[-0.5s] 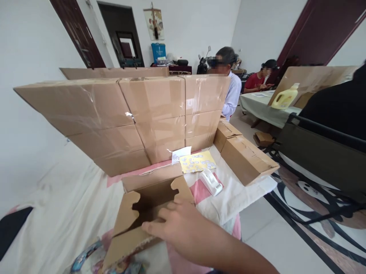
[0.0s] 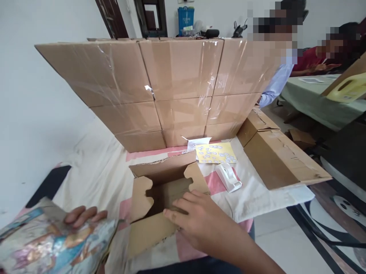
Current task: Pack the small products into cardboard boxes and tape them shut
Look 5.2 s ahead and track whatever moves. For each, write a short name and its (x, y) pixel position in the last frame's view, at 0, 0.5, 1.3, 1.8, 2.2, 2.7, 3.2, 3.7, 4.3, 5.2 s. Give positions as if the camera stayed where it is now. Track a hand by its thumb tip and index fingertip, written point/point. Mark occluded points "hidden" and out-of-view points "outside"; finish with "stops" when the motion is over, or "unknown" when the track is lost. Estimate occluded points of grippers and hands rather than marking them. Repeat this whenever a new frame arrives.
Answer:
small cardboard box: (167, 202) (173, 207) (176, 207) (184, 201) (193, 206) (190, 189) (192, 189) (194, 191) (191, 189) (177, 193)
colorful printed pouch: hidden hidden (168, 211) (183, 212) (183, 212) (183, 212) (183, 212) hidden hidden hidden
right hand: (176, 229)/(163, 212) (173, 210)/(157, 180) (180, 201)/(176, 195) (183, 191)/(196, 187) (203, 188)/(206, 191) (223, 174)/(215, 156) (224, 175)/(217, 159) (220, 176)/(215, 181) (233, 172)/(239, 179) (229, 172)/(241, 181)

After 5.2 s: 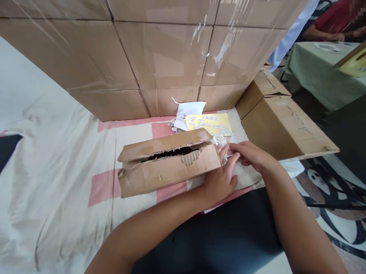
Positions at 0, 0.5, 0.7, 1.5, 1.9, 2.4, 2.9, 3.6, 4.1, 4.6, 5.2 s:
left hand: (235, 174)/(238, 154) (225, 168)/(229, 147) (223, 167)/(228, 147) (223, 168)/(228, 146) stops
right hand: (224, 144)/(236, 154) (224, 153)/(235, 159) (226, 150)/(239, 157) (231, 154)/(235, 159) (234, 159)/(232, 166) (234, 164)/(229, 169) (236, 167)/(236, 175) (234, 167)/(247, 174) (231, 164)/(242, 164) (227, 165)/(236, 162) (231, 166)/(237, 165)

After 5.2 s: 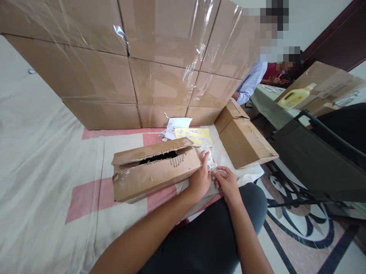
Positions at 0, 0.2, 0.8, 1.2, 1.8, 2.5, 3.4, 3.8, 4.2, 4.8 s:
strip of clear tape: hidden hidden hidden (215, 172) (212, 174) (216, 174) (158, 184) (72, 200) (95, 174) (114, 170)
left hand: (208, 172)/(209, 153) (206, 173)/(209, 153) (208, 170)/(210, 154) (208, 170)/(209, 154) (207, 172)/(210, 155) (218, 173)/(219, 174) outside/(233, 257) (67, 205)/(87, 192) (95, 174)/(100, 163) (109, 170)/(116, 159)
right hand: (213, 170)/(217, 170) (213, 172)/(215, 175) (215, 169)/(216, 177) (216, 167)/(217, 177) (211, 171)/(213, 178) (217, 176)/(214, 177) unknown

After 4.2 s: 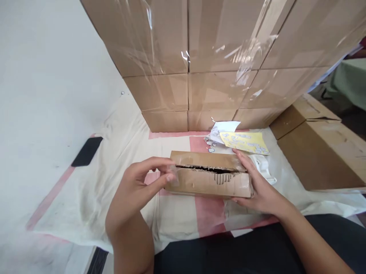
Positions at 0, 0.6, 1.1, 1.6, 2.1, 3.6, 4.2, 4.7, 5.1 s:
small cardboard box: (209, 174) (209, 173) (209, 172) (207, 171) (206, 171) (185, 177) (184, 174) (185, 175) (209, 179)
strip of clear tape: (173, 174) (178, 170) (175, 165) (174, 165) (175, 162) hidden hidden hidden hidden
yellow sticker sheet: (244, 142) (244, 142) (244, 142) (244, 142) (244, 142) (240, 141) (245, 144) (242, 145) (277, 137)
small white label sticker: hidden hidden hidden hidden hidden hidden hidden (238, 145) (260, 152)
left hand: (172, 173)/(176, 165) (175, 169)/(180, 161) (175, 165)/(175, 159) (174, 169)/(175, 158) (178, 169)/(179, 157) (153, 151)/(162, 145) (155, 152)/(165, 150) (164, 151)/(172, 152) (175, 182)/(178, 179)
right hand: (233, 192)/(238, 153) (230, 193)/(231, 154) (227, 190)/(223, 164) (223, 191)/(220, 165) (223, 191)/(220, 166) (240, 147)/(230, 142) (240, 153)/(238, 151) (241, 152)/(243, 150) (261, 151)/(260, 155)

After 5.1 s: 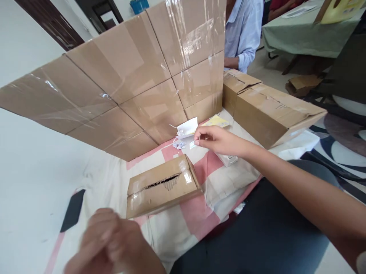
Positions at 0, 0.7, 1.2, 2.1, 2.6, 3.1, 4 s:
small white label sticker: (195, 142) (191, 159) (190, 157) (191, 159) stops
left hand: (114, 208)/(122, 203) (186, 160)/(189, 160) (188, 162)/(189, 162) (186, 167)/(190, 165) stops
right hand: (194, 142)/(197, 144) (194, 160)/(193, 163) (192, 159)/(193, 163) (193, 164)/(195, 167) (193, 160)/(194, 166) (191, 158)/(194, 164) (194, 152)/(194, 156)

